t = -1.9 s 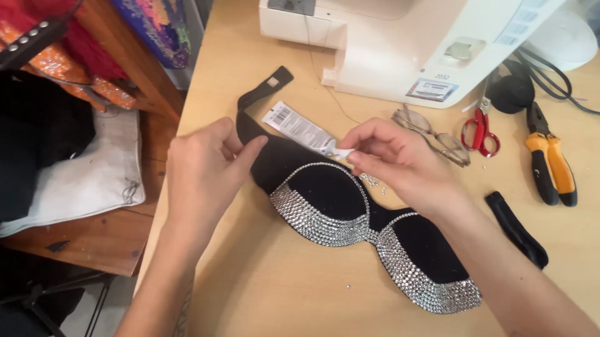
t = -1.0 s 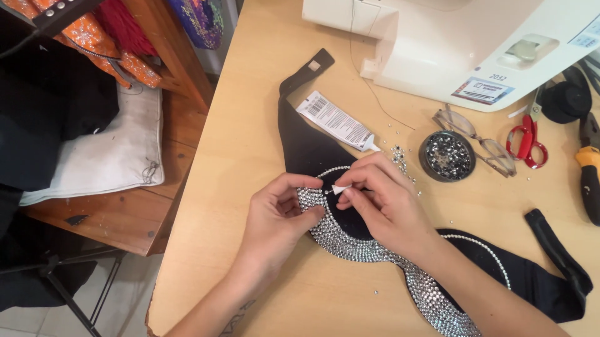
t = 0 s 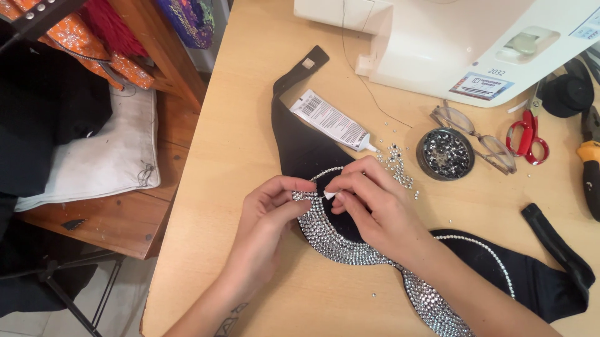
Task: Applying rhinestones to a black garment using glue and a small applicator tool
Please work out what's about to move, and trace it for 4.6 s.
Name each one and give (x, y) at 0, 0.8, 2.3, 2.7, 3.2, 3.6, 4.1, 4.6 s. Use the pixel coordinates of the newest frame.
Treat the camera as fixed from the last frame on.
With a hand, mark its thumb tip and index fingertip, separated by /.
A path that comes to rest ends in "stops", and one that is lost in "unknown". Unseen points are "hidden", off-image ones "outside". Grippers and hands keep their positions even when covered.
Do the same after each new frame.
black bra with silver rhinestones: (390, 259) (390, 263) (380, 264) (381, 264) (381, 265) (399, 244) stops
small white needle-tip applicator: (330, 195) (326, 199) (320, 195) (322, 194) (320, 196) (417, 147) (393, 152) (386, 151)
left hand: (309, 204)/(315, 190) (319, 204)/(312, 188) (316, 199)/(310, 184) (315, 208)/(312, 184) (317, 208)/(313, 184) (293, 183)/(306, 182) (350, 138)/(358, 119) (344, 129)/(359, 122)
right hand: (343, 191)/(329, 193) (335, 193)/(328, 193) (325, 201)/(328, 202) (328, 200)/(331, 204) (326, 201)/(329, 206) (421, 156)/(419, 146) (399, 154)/(390, 150) (391, 154)/(385, 150)

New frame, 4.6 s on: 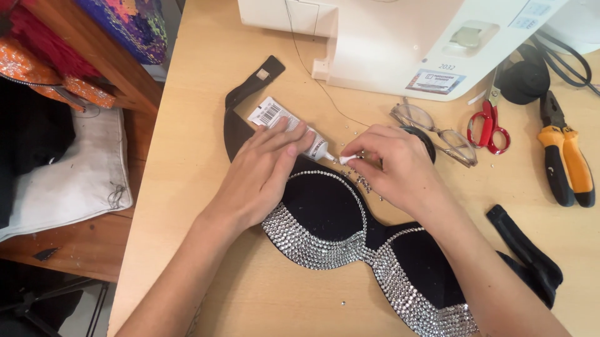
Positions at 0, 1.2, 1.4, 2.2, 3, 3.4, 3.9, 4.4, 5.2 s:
small white needle-tip applicator: (347, 159) (348, 156) (348, 154) (358, 155) (348, 159) (350, 157) (383, 157) (375, 154) (369, 157)
left hand: (294, 145)/(315, 133) (292, 145)/(315, 134) (296, 150)/(316, 135) (301, 156)/(314, 139) (294, 153)/(312, 139) (296, 157)/(311, 138) (305, 156)/(304, 150) (295, 147)/(286, 157) (276, 143)/(265, 161)
right hand: (353, 162)/(345, 159) (358, 159)/(346, 155) (354, 158)/(348, 153) (361, 156)/(360, 153) (351, 160)/(349, 158) (354, 157)/(351, 155) (394, 157)/(389, 158) (381, 154)/(378, 153) (374, 155)/(365, 158)

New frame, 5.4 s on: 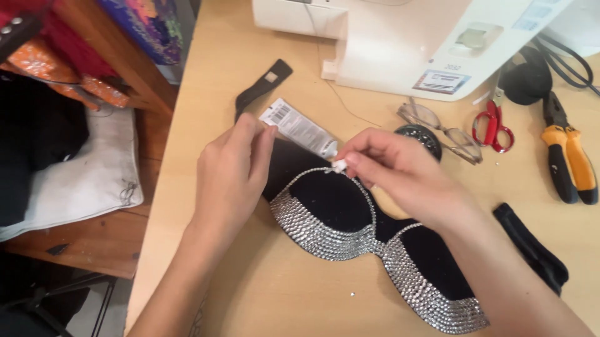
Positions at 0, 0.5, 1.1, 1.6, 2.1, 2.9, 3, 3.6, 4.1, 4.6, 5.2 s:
black bra with silver rhinestones: (380, 242) (380, 242) (375, 263) (372, 268) (364, 269) (358, 268) (358, 268) (371, 263) (372, 264) (369, 268) (378, 261)
small white needle-tip applicator: (339, 166) (307, 183) (308, 191) (302, 202) (298, 203) (293, 211) (292, 209) (303, 194) (308, 184) (294, 204) (312, 184)
left hand: (269, 130)/(258, 144) (282, 209)/(268, 180) (292, 218)/(256, 182) (292, 220)/(263, 197) (294, 220)/(285, 203) (290, 212)/(283, 199) (289, 211)/(281, 199) (291, 212)/(283, 198) (281, 206)/(283, 196) (294, 222)/(281, 196) (292, 221)/(276, 196)
right hand: (348, 161)/(338, 164) (315, 177)/(311, 181) (316, 184)/(311, 187) (308, 196)/(305, 198) (302, 199)/(302, 203) (298, 204)/(297, 208) (299, 203)/(294, 204) (310, 199)/(320, 200) (315, 190)/(328, 180) (297, 212)/(299, 199) (316, 192)/(321, 176)

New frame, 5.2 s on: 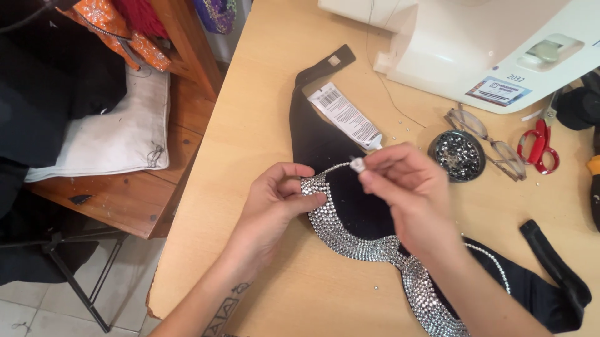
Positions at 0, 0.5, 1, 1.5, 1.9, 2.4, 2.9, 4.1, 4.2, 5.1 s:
black bra with silver rhinestones: (399, 255) (405, 251) (411, 241) stops
small white needle-tip applicator: (357, 165) (503, 122) (412, 155) (404, 150) (403, 150) (405, 149) (406, 149) (426, 137) stops
left hand: (329, 200)/(313, 174) (327, 195)/(316, 180) (384, 129)/(384, 123) (380, 126)/(387, 121) (375, 127)/(384, 123) (373, 126)/(384, 122) (373, 128)/(383, 123) (378, 117)/(376, 124) (373, 112)/(372, 123) (372, 113)/(365, 132)
right hand: (360, 174)/(367, 158) (501, 129)/(522, 114) (414, 158)/(415, 155) (406, 154)/(410, 153) (407, 155)/(410, 152) (409, 154)/(412, 152) (410, 155)/(413, 152) (432, 141)/(433, 139) (426, 141)/(431, 141) (429, 143)/(429, 141)

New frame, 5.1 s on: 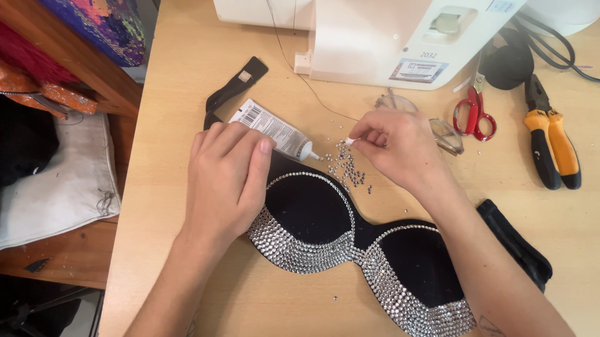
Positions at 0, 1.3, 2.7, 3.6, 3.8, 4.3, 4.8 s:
black bra with silver rhinestones: (359, 248) (359, 248) (353, 269) stops
small white needle-tip applicator: (351, 141) (322, 155) (281, 205) (275, 206) stops
left hand: (262, 141)/(269, 157) (226, 155)/(232, 157) (272, 223)/(265, 207) (272, 224)/(267, 206) (263, 220)/(264, 207) (267, 210)/(265, 205) (268, 209)/(265, 204)
right hand: (356, 144)/(354, 143) (332, 159)/(327, 147) (288, 201)/(284, 200) (282, 203)/(277, 204) (280, 202)/(277, 203) (278, 199)/(283, 208) (277, 199)/(283, 208)

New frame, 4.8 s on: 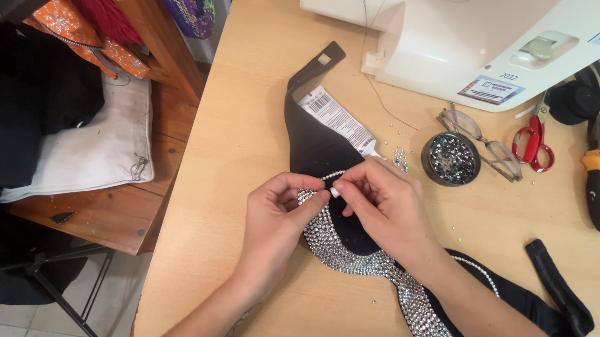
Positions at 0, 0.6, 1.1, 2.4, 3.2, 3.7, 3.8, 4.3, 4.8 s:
black bra with silver rhinestones: (392, 268) (395, 267) (395, 267) (392, 267) (393, 266) (400, 269) (400, 270) (409, 281) (399, 275)
small white needle-tip applicator: (335, 192) (351, 176) (336, 186) (333, 187) (337, 182) (353, 171) (361, 169) (404, 171) (388, 183)
left hand: (326, 192)/(323, 187) (324, 191)/(321, 186) (322, 189)/(321, 183) (323, 202)/(321, 182) (319, 188)/(319, 181) (309, 182)/(319, 179) (297, 177)/(314, 174) (317, 193)/(314, 174) (319, 199)/(298, 160)
right hand: (339, 184)/(344, 193) (354, 186)/(367, 187) (339, 194)/(347, 191) (338, 196)/(342, 198) (342, 192)/(354, 194) (356, 183)/(371, 183) (364, 180)/(375, 180) (408, 179)/(418, 181) (394, 194)/(398, 185)

